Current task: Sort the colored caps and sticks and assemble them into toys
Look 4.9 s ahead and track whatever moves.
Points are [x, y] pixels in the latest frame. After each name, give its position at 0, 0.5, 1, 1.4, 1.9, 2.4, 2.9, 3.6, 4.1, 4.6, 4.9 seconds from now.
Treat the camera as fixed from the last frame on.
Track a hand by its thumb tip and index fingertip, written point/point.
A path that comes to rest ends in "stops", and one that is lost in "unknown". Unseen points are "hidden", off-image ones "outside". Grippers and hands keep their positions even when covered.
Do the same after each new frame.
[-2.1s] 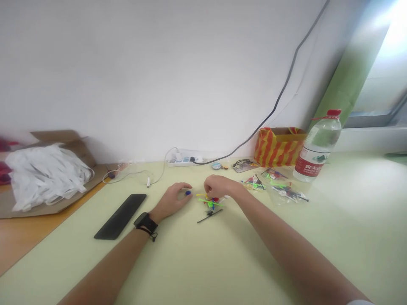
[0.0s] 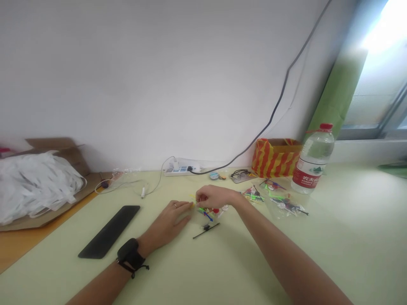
blue plastic stick: [209, 217] [209, 217] [209, 217] [209, 217] [209, 217] [201, 199] hidden hidden hidden hidden hidden
green round cap: hidden [190, 208] [186, 211] [186, 219] [182, 215] stops
green plastic stick: [201, 211] [192, 214] [189, 219] [198, 195] [205, 202] stops
red round cap: [216, 211] [216, 211] [216, 211] [216, 211] [214, 209] [212, 208] [211, 206] [191, 219] [190, 215] stops
red plastic stick: [209, 212] [209, 212] [209, 212] [209, 212] [209, 212] [207, 208] [205, 203] [210, 212] [211, 213] stops
black round cap: [207, 227] [207, 227] [207, 227] [207, 227] [207, 227] [207, 227] [207, 227] [207, 227] [206, 222] [198, 208] [194, 201]
black plastic stick: [206, 230] [206, 230] [206, 230] [206, 230] [206, 230] [206, 230] [206, 230] [206, 230] [207, 226] [202, 195] [196, 198]
left hand: [189, 218]/[195, 205] [186, 212]/[190, 206] [186, 214]/[186, 214] [187, 221]/[183, 223] [185, 215]/[189, 210] [187, 212]/[191, 203] [190, 214]/[192, 204] [192, 221]/[196, 219] [189, 218]/[191, 208] [185, 215]/[190, 209] [188, 214]/[190, 200]
right hand: [200, 208]/[202, 207] [186, 206]/[188, 206] [188, 214]/[185, 207] [198, 199]/[193, 196] [218, 215]/[215, 211] [215, 202]/[212, 201] [210, 205]/[208, 207] [201, 201]/[197, 194] [211, 231]/[206, 226] [202, 207]/[201, 201] [196, 207]/[188, 199]

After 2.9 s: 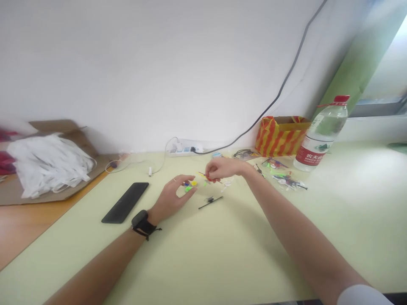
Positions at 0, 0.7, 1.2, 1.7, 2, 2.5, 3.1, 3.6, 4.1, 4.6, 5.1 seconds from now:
red round cap: [213, 180] [195, 192] [193, 189] stops
red plastic stick: [207, 178] [212, 186] stops
black round cap: [211, 200] [211, 200] [209, 194] [201, 183] [197, 176] [190, 181] [191, 198] [184, 196] stops
black plastic stick: [211, 202] [211, 202] [210, 198] [205, 171] [199, 174] [191, 178] [201, 171] [204, 178] stops
white round cap: [227, 184] [227, 184] [227, 184] [227, 184] hidden hidden hidden [227, 183] [217, 172] [192, 179] [191, 183]
white plastic stick: [223, 188] [223, 188] [223, 188] [223, 188] [223, 188] hidden hidden [226, 189] [211, 174] [195, 181] [192, 179]
left hand: [194, 188]/[195, 179] [196, 194]/[199, 192] [193, 191]/[195, 183] [190, 190]/[194, 185] [192, 188]/[193, 176] [188, 185]/[192, 181] [194, 200]/[188, 201] [188, 197]/[194, 184] [189, 188]/[193, 174] [193, 184]/[188, 178] [190, 187]/[193, 185]
right hand: [212, 180]/[210, 182] [204, 178]/[199, 171] [214, 202]/[209, 198] [205, 182]/[203, 177] [200, 182]/[191, 176] [193, 186]/[190, 185] [201, 180]/[198, 176] [232, 188]/[228, 182] [219, 180]/[220, 172] [195, 190]/[193, 181] [194, 185]/[192, 182]

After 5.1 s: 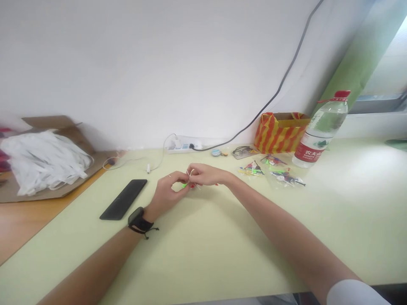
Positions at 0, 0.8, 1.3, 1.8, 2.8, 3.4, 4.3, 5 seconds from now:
yellow plastic stick: [201, 174] [201, 174] [201, 174] [196, 176] [200, 185] [201, 183] [202, 180] [204, 182]
red plastic stick: [213, 183] [213, 183] [213, 183] [208, 188] [201, 194] [203, 197] [203, 197] [210, 198]
black plastic stick: [203, 175] [203, 175] [203, 175] [198, 177] [199, 186] [197, 180] [200, 181] [207, 185]
white round cap: [189, 180] [192, 197] [188, 191] stops
white plastic stick: [190, 175] [199, 184] [199, 185] [199, 185] hidden hidden hidden hidden
left hand: [189, 184]/[191, 182] [193, 199]/[191, 199] [192, 194]/[197, 177] [193, 193]/[197, 176] [197, 195]/[198, 176] [202, 199]/[206, 195] [202, 199]/[205, 191] [210, 206]/[210, 193]
right hand: [192, 181]/[190, 178] [200, 176]/[198, 173] [207, 174]/[204, 173] [199, 181]/[199, 178] [204, 182]/[200, 178] [205, 180]/[203, 182] [203, 180]/[199, 180] [204, 178]/[203, 180]

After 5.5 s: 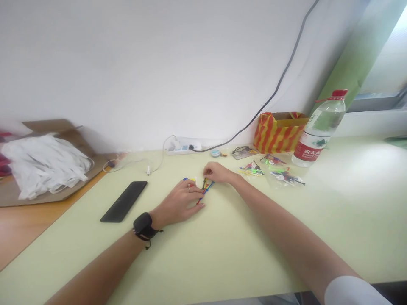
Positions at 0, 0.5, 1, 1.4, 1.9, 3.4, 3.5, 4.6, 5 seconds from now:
blue plastic stick: [207, 190] [208, 188] [193, 190] stops
yellow plastic stick: [206, 184] [218, 174] [209, 191] [192, 190] stops
green plastic stick: hidden hidden hidden [199, 188] hidden hidden hidden [194, 181] hidden
red plastic stick: [208, 193] [206, 188] [197, 190] [191, 192] stops
black plastic stick: [204, 183] [217, 175] [203, 193] [201, 190] [196, 187] stops
clear plastic bag: [251, 169] [251, 169] [251, 169] [251, 169] [251, 169] [251, 169] [251, 169] [230, 177] [228, 168]
green cap-and-stick toy: hidden hidden hidden hidden hidden hidden hidden [235, 175] [231, 168]
left hand: [203, 205]/[207, 200] [202, 202]/[205, 202] [202, 199]/[208, 193] [197, 198]/[199, 184] [192, 193]/[195, 176] [196, 195]/[200, 176] [197, 191]/[197, 172] [188, 153]/[191, 149] [203, 146]/[203, 144]
right hand: [206, 176]/[205, 178] [219, 170]/[216, 172] [213, 182]/[210, 180] [206, 183]/[203, 180] [200, 185]/[199, 179] [242, 188]/[222, 182] [256, 160]/[257, 164] [235, 174]/[240, 171] [231, 162]/[235, 159]

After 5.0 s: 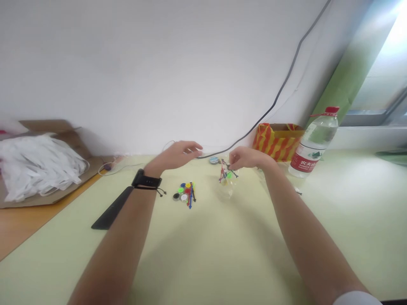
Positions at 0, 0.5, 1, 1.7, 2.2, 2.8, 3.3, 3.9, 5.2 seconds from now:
clear plastic bag: [227, 177] [225, 171] [218, 149] hidden hidden hidden hidden hidden hidden
translucent red cap: hidden [220, 182] [208, 184] [205, 181] [203, 178] [202, 177] [204, 172] [204, 187] [204, 187]
translucent red stick: hidden hidden [205, 186] [207, 179] [208, 174] [204, 180] [204, 177] [211, 182] hidden
translucent blue cap: hidden hidden [224, 195] [224, 195] [224, 195] [224, 195] [224, 195] [224, 195] [216, 182]
green cap-and-stick toy: [230, 176] [228, 181] [230, 198] stops
yellow cap-and-stick toy: [228, 186] [222, 189] [229, 206] stops
black cap-and-stick toy: [231, 171] [228, 177] [227, 182] [231, 184] [234, 187] [238, 188] stops
left hand: [203, 153]/[203, 151] [223, 167]/[221, 170] [205, 145]/[202, 143] [214, 188]/[212, 183] [211, 183]/[206, 182] [209, 176]/[207, 176] [209, 172]/[207, 171] [197, 182]/[195, 178] [183, 192]/[185, 182]
right hand: [230, 170]/[234, 167] [233, 166]/[230, 160] [233, 153]/[234, 149] [217, 173]/[214, 171] [228, 187]/[224, 184] [212, 179]/[211, 178] [205, 171]/[205, 172] [215, 187]/[217, 186] [218, 186]/[216, 184]

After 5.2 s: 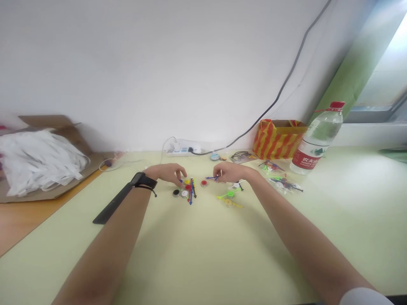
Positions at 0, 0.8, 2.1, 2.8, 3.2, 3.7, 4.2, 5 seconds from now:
translucent blue cap: [217, 178] [217, 175] [218, 174] [217, 171] [211, 160] [211, 163] [209, 171] [206, 183]
translucent blue stick: [211, 178] [212, 174] [213, 173] [214, 169] [213, 170] [212, 165] [218, 179] [218, 179]
left hand: [183, 188]/[185, 179] [191, 187]/[188, 177] [187, 189]/[187, 168] [201, 181]/[200, 171] [216, 166]/[215, 164] [213, 172]/[211, 171] [210, 188]/[209, 187] [204, 189]/[206, 183]
right hand: [218, 183]/[216, 180] [219, 181]/[218, 177] [218, 181]/[217, 179] [217, 178]/[217, 176] [205, 162]/[209, 161] [213, 167]/[211, 167] [229, 180]/[226, 178] [230, 178]/[227, 174]

